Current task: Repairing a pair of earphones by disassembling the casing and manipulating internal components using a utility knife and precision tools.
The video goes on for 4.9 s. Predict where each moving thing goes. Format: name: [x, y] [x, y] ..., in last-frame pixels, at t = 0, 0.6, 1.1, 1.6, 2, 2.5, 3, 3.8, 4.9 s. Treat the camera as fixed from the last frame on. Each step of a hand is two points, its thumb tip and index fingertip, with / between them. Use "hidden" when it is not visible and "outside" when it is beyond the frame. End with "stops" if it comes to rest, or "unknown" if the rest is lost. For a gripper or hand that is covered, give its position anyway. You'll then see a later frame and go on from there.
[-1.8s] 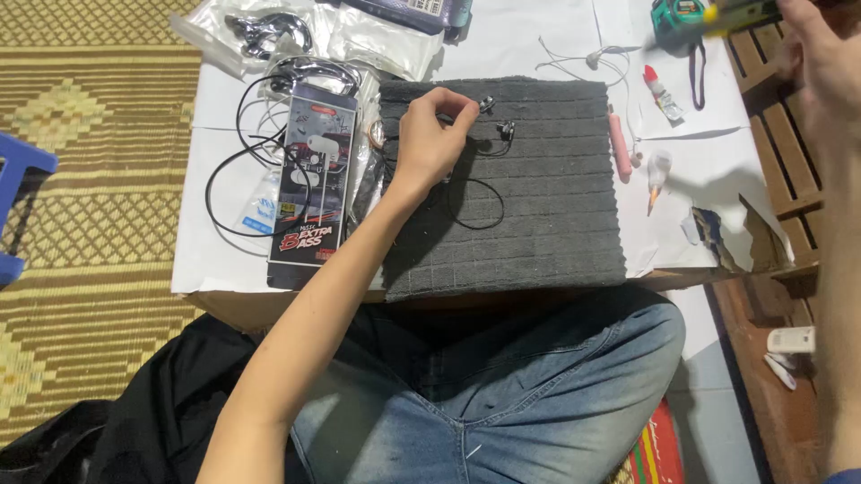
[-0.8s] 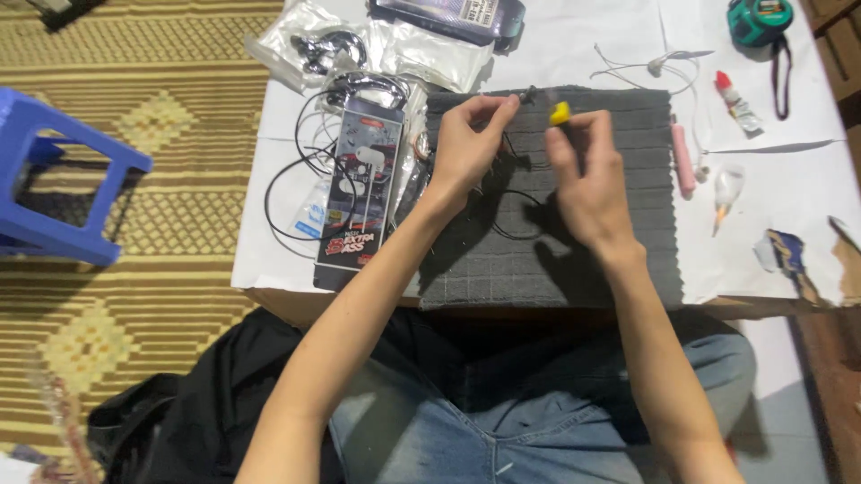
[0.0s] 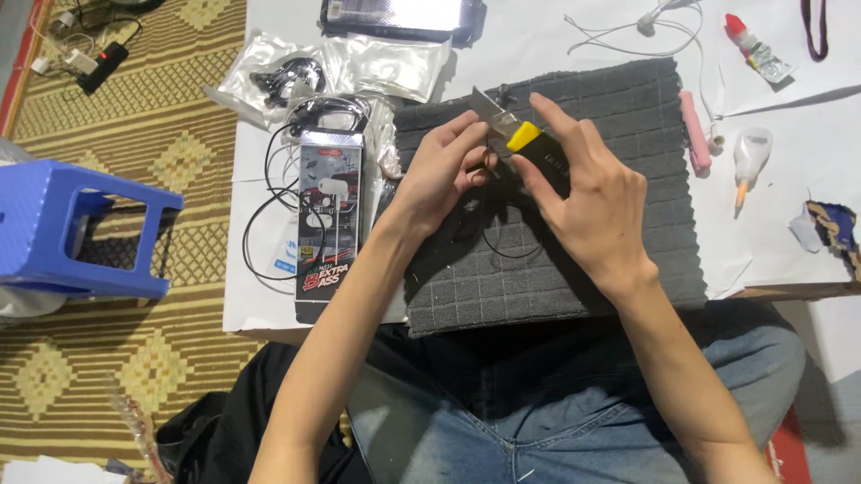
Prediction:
black and yellow utility knife: [537, 148] [520, 135] [503, 136] [502, 140] [561, 95] [546, 144] [556, 132] [513, 159] [536, 150]
black wired earphones: [491, 181] [498, 168] [492, 164] [502, 165] [492, 167] [491, 181] [509, 198] [495, 188] [491, 191]
left hand: [487, 124]/[503, 118] [495, 105]/[505, 111] [481, 105]/[493, 104] [478, 100]/[500, 78] [475, 91]/[483, 106] [484, 130]/[454, 149] [528, 153]/[503, 146] [505, 143]/[519, 132] [498, 126]/[508, 123]
right hand: [517, 156]/[538, 94] [514, 137]/[518, 95] [513, 137]/[510, 94] [509, 133]/[504, 102] [560, 88]/[558, 70] [542, 149]/[544, 128] [549, 135]/[559, 113] [507, 157]/[515, 111] [542, 148]/[536, 112]

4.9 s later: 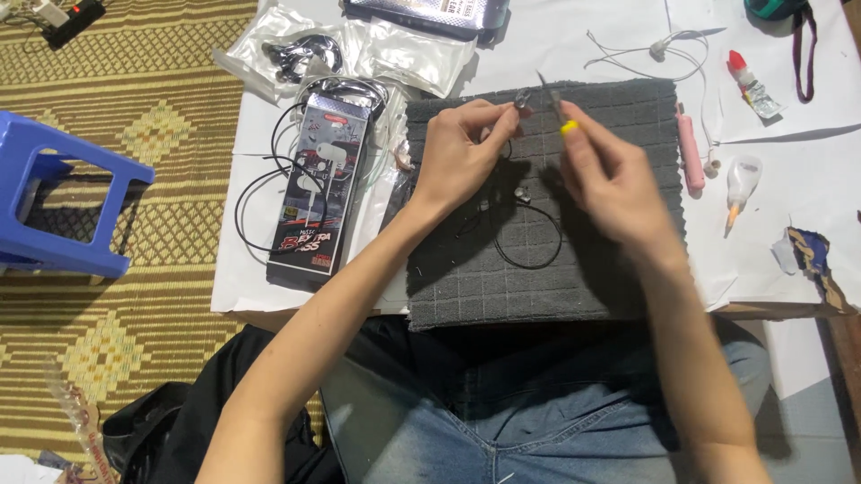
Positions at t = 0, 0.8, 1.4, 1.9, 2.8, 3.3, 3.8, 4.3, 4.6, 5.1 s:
black and yellow utility knife: [572, 134] [777, 87] [811, 118] stops
black wired earphones: [509, 181] [503, 176] [485, 176] [510, 173] [514, 184] [496, 174] [502, 170] [494, 169] [490, 173] [519, 179]
pink-handled precision tool: [690, 151] [690, 151] [690, 151] [690, 151] [690, 151] [690, 124] [694, 73] [660, 82] [703, 108] [703, 108]
small earbud casing piece: [522, 195] [522, 195] [541, 173] [554, 165] stops
left hand: [519, 115]/[529, 114] [513, 115]/[517, 114] [494, 80]/[502, 73] [525, 125]/[533, 128] [530, 134]/[532, 131] [504, 92]/[506, 100] [510, 110]/[518, 100] [504, 99]/[510, 101] [494, 95]/[501, 98] [522, 129]/[519, 130]
right hand: [564, 139]/[557, 104] [768, 84]/[800, 57] [550, 173]/[553, 168] [558, 145]/[563, 108] [545, 124]/[554, 111] [654, 131]/[710, 126] [671, 79]/[680, 87] [654, 74]/[672, 91] [784, 76]/[795, 78] [569, 76]/[582, 82]

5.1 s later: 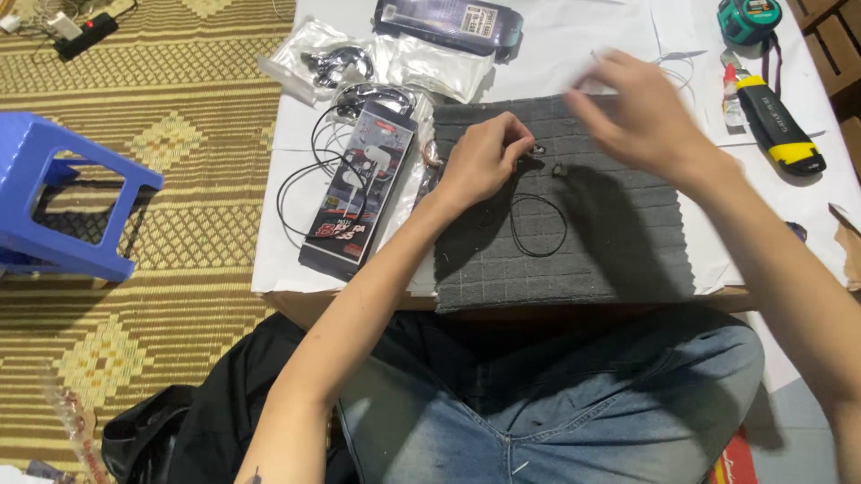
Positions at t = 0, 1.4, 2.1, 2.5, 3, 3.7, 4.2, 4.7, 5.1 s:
black wired earphones: [522, 188] [520, 173] stops
left hand: [526, 143]/[522, 143] [530, 112]/[537, 101] [538, 117]/[545, 110] [538, 121]/[543, 113] [539, 121]/[544, 115] [532, 127]/[538, 121] [529, 112]/[539, 98] [524, 103]/[534, 89] [535, 112]/[541, 105]
right hand: [570, 96]/[580, 102] [582, 125]/[559, 73] [595, 102]/[557, 83] [568, 112]/[562, 86] [560, 121]/[561, 96] [555, 127]/[562, 106] [548, 114]/[543, 95] [599, 88]/[562, 82] [559, 115]/[554, 88]

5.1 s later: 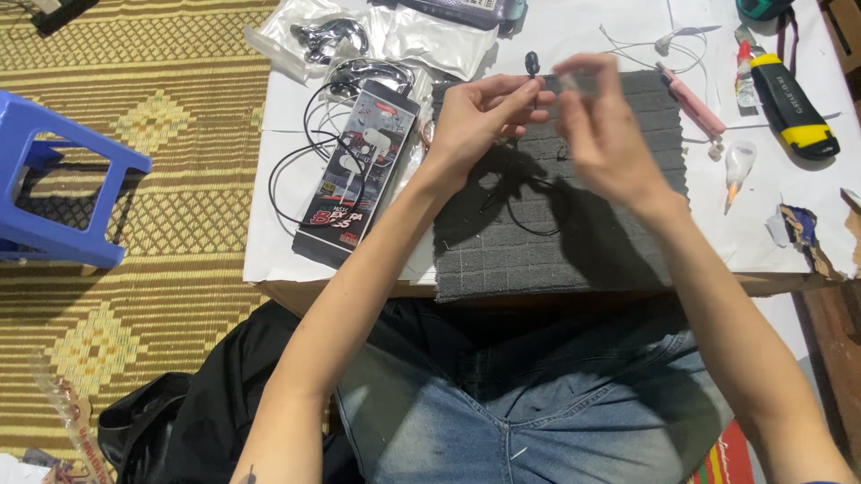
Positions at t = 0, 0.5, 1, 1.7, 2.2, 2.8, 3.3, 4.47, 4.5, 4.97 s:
black wired earphones: [518, 159] [515, 150] [518, 145] [523, 148] [518, 145] [590, 98] [557, 85] [524, 119] [523, 119] [516, 123]
small clear spray bottle: [573, 94] [552, 96] [549, 96] [566, 97] [562, 116] [649, 37] [641, 53] [582, 73] [582, 74] [555, 101]
left hand: [537, 94]/[543, 87] [527, 80]/[533, 72] [505, 55]/[505, 40] [475, 36]/[474, 23] [456, 34]/[454, 15] outside/[348, 2] [531, 19]/[520, 34] [511, 52]/[513, 87] [511, 51]/[512, 88] [498, 51]/[493, 79]
right hand: [563, 98]/[558, 68] [541, 106]/[544, 77] [539, 107]/[539, 80] [555, 104]/[559, 81] [542, 116]/[553, 86] [600, 60]/[601, 47] [584, 77]/[600, 77] [569, 71]/[580, 68] [569, 72]/[582, 70] [545, 102]/[560, 94]

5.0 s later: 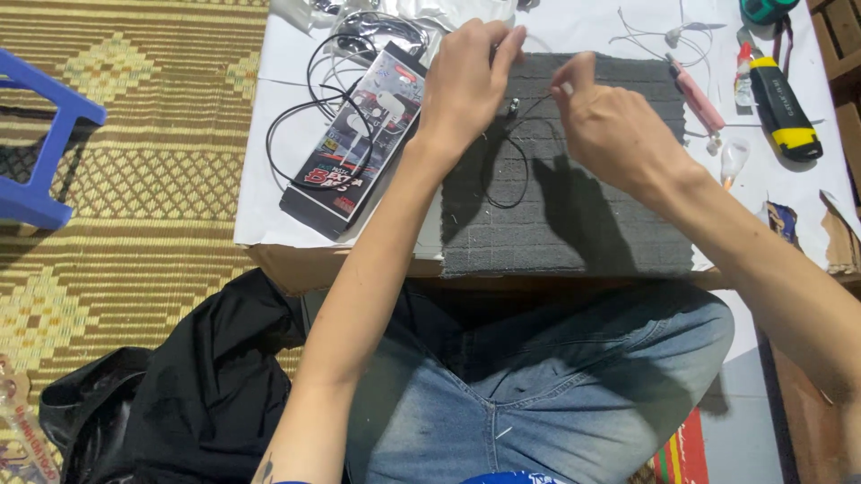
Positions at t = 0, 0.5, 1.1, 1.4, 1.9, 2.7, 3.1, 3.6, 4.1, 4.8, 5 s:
black wired earphones: [527, 110] [546, 103] [521, 150] [523, 149] [576, 73] [575, 105] [573, 105] [579, 103] stops
small clear spray bottle: [568, 91] [625, 99] [667, 95] [666, 96] [607, 87] [645, 79] [610, 76] [657, 87] [657, 105] [667, 128] [660, 126]
left hand: [517, 33]/[507, 62] [523, 49]/[592, 7] [538, 107]/[592, 76] [572, 106]/[575, 110] [589, 21]/[573, 28] [570, 69]/[562, 66] [584, 82]/[577, 81] [576, 62]/[566, 62] stops
right hand: [558, 91]/[573, 84] [625, 102]/[616, 80] [650, 109]/[663, 64] [649, 109]/[658, 66] [564, 92]/[580, 74] [619, 71]/[632, 32] [594, 85]/[599, 50] [644, 94]/[649, 59] [637, 107]/[643, 84] [674, 109]/[640, 94] [660, 110]/[630, 86]

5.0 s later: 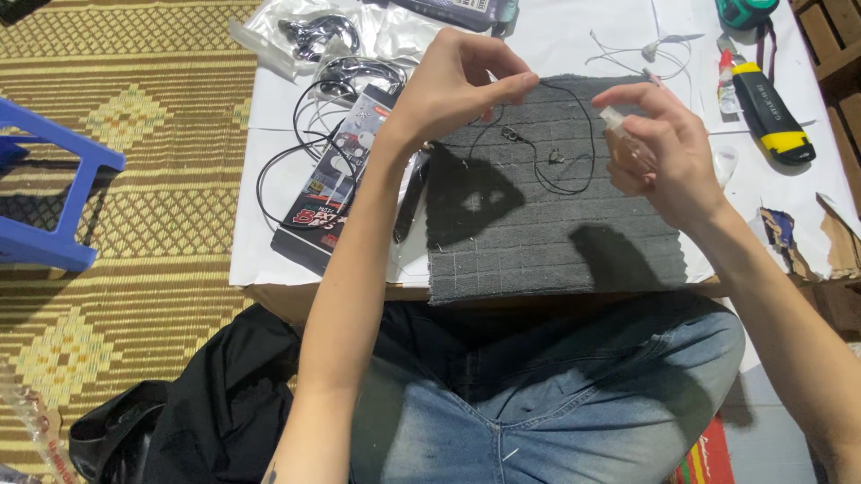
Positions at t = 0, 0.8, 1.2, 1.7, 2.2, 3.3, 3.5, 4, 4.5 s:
black wired earphones: [548, 124] [538, 151] [540, 152] [539, 153] [540, 155] [540, 156] [541, 152] [541, 146] [541, 143]
small clear spray bottle: [630, 140] [585, 130] [573, 108] [566, 101] [559, 112] [572, 113] [585, 113] [597, 100] [631, 102]
left hand: [538, 87]/[531, 83] [567, 117]/[548, 118] [566, 103]/[561, 97] [571, 106]/[565, 106] [551, 100]/[543, 95] [561, 101]/[552, 97] [567, 104]/[562, 104] [542, 93]/[543, 96] [526, 74]/[533, 76]
right hand: [626, 125]/[597, 102] [572, 148]/[586, 76] [588, 103]/[584, 106] [589, 105]/[578, 161] [659, 269]/[662, 268] [817, 198]/[792, 178] [584, 122]/[601, 81] [595, 123]/[576, 77] [629, 106]/[615, 63]

